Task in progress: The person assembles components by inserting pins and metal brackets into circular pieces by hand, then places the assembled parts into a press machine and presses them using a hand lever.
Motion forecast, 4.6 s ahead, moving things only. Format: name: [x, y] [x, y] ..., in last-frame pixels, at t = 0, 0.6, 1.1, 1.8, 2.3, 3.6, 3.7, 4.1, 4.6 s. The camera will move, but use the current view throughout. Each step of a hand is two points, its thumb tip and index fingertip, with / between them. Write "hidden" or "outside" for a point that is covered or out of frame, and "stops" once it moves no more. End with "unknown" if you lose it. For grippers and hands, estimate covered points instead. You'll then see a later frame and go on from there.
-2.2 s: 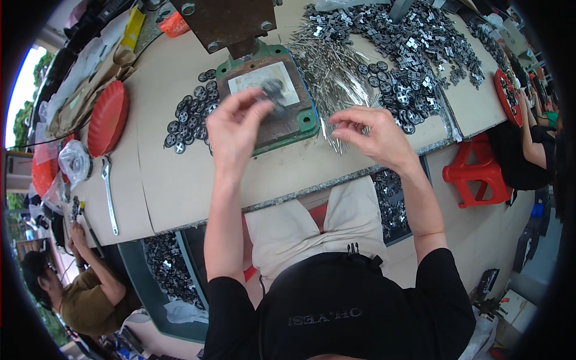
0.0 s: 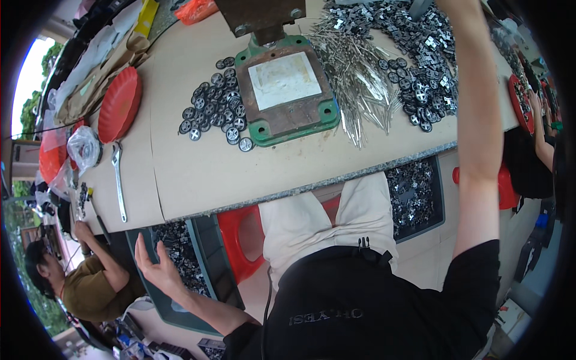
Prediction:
black spoked wheel: [246, 144] [242, 144] [319, 150] [324, 147] [325, 147] [330, 143] [333, 144] [337, 147] [338, 148]
thin metal pin: hidden hidden [366, 88] [330, 141] [327, 142] [335, 137] [341, 138] [349, 145] [353, 146]
grey metal bracket: hidden hidden hidden hidden hidden [394, 75] [386, 101] [374, 141] [377, 141]
left hand: [157, 237]/[143, 228] [244, 147]/[239, 138] [317, 150]/[317, 134] [322, 150]/[324, 132] [320, 149]/[324, 132] [322, 145]/[328, 129] [325, 146]/[329, 130] [336, 151]/[334, 133] [337, 154]/[336, 134]

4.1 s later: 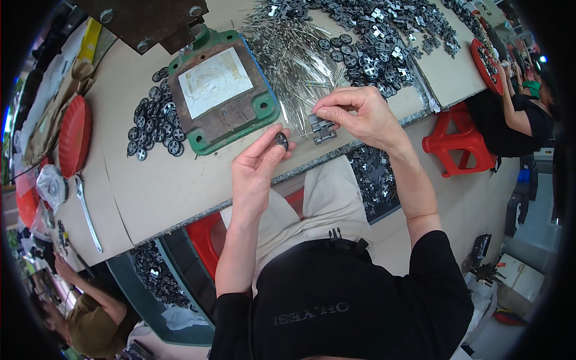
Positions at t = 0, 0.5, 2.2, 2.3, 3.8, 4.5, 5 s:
black spoked wheel: [282, 141] [283, 142] [299, 151] [301, 152] [303, 151] [295, 149] [294, 146]
thin metal pin: [296, 137] [301, 137] [313, 145] [313, 145] [315, 146] [309, 140] [306, 140]
grey metal bracket: [323, 128] [326, 128] [339, 134] [338, 131] [320, 137] [305, 140] [304, 138]
left hand: [281, 146]/[279, 125] [284, 149]/[281, 127] [303, 159]/[298, 139] [303, 159]/[297, 139] [303, 155]/[300, 137] [295, 151]/[300, 132] [291, 146]/[298, 128]
right hand: [322, 109]/[315, 108] [324, 113]/[320, 108] [326, 114]/[323, 118] [326, 114]/[323, 118] [321, 147]/[326, 138] [331, 135]/[330, 131] [356, 62]/[358, 63]

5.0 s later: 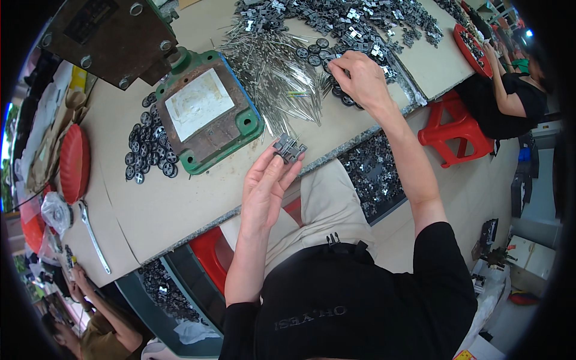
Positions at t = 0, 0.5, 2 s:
black spoked wheel: [280, 157] [280, 159] [285, 171]
thin metal pin: [292, 150] [293, 155] [300, 162]
grey metal bracket: [289, 148] [291, 152] [296, 164]
black spoked wheel: [329, 67] [332, 121] [314, 156]
left hand: [277, 158]/[283, 140] [279, 159]/[282, 140] [297, 171]/[291, 146]
right hand: [334, 66]/[336, 66] [341, 126]/[339, 110] [312, 158]/[309, 152]

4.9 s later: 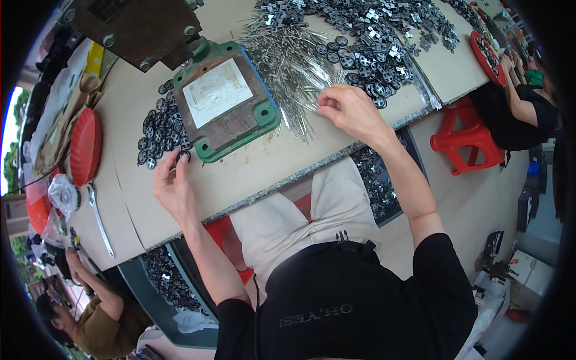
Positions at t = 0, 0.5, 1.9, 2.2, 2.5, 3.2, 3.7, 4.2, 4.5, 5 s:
black spoked wheel: [184, 157] [273, 152] [282, 149] [282, 149] [281, 150] [282, 149] [283, 149] [301, 157] [307, 164] [314, 166]
thin metal pin: hidden [304, 95] [291, 142] hidden hidden hidden [291, 141] [315, 148] [323, 154] [329, 159]
grey metal bracket: hidden hidden hidden hidden hidden hidden [358, 33] [340, 134] [345, 143] [352, 150]
left hand: [185, 157]/[179, 151] [269, 153]/[272, 136] [274, 151]/[282, 133] [274, 151]/[282, 134] [275, 152]/[282, 135] [275, 150]/[282, 134] [276, 150]/[283, 134] [294, 159]/[300, 143] [302, 165]/[308, 150] [309, 167]/[314, 152]
right hand: [322, 109]/[324, 104] [308, 99]/[310, 94] [353, 68]/[346, 54] [354, 54]/[350, 43] [350, 53]/[350, 48] [348, 51]/[347, 42] [347, 37]/[345, 33] [347, 132]/[335, 120] [351, 144]/[342, 132] [357, 150]/[350, 140]

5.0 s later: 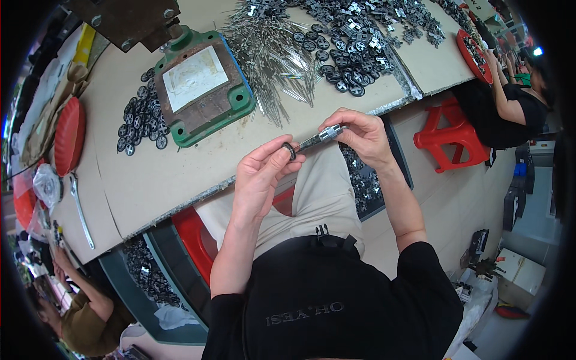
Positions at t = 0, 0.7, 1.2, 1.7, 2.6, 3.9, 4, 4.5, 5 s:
thin metal pin: [304, 144] [308, 144] [311, 155] [303, 142] [307, 141] [293, 143] [294, 142] [304, 138] [304, 135]
grey metal bracket: [328, 135] [330, 136] [322, 151] [316, 130] [299, 142] [291, 139] stops
black spoked wheel: hidden hidden hidden hidden hidden [329, 108] [328, 106] [315, 131] [312, 131]
left hand: [283, 151]/[289, 137] [285, 150]/[293, 139] [286, 157]/[298, 149] [287, 152]/[287, 135] [290, 153]/[291, 135] [281, 150]/[284, 136] [281, 150]/[284, 136] [285, 149]/[290, 136] [288, 150]/[285, 133]
right hand: [333, 134]/[326, 124] [334, 136]/[327, 125] [336, 142]/[325, 136] [328, 132]/[319, 108] [315, 143]/[312, 131] [334, 114]/[324, 98] [331, 116]/[322, 99] [323, 134]/[307, 119] [310, 135]/[305, 132]

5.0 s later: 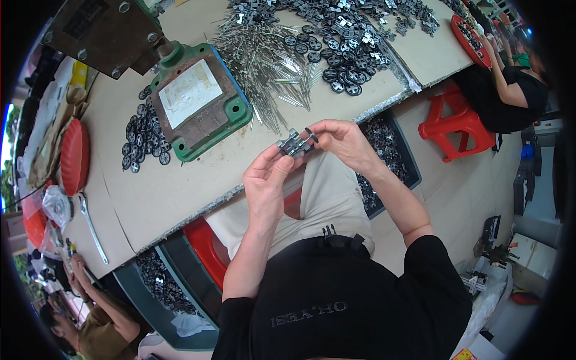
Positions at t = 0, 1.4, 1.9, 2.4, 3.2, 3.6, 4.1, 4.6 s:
black spoked wheel: [285, 153] [192, 85] [189, 88] hidden hidden hidden hidden hidden
grey metal bracket: [294, 144] [187, 81] [184, 83] hidden hidden hidden hidden hidden
black spoked wheel: [311, 136] [184, 74] [183, 78] hidden hidden hidden hidden hidden
black spoked wheel: [165, 158] [165, 158] [165, 158] [165, 158] [214, 162] [250, 149] [261, 146] [265, 148]
thin metal pin: hidden hidden hidden hidden [284, 103] [283, 82] [271, 126] [263, 136]
left hand: [288, 157]/[285, 140] [187, 89]/[178, 83] [176, 98]/[167, 93] [132, 266]/[116, 264] [211, 163]/[207, 149] [245, 151]/[248, 134] [256, 148]/[260, 132] [259, 150]/[261, 134]

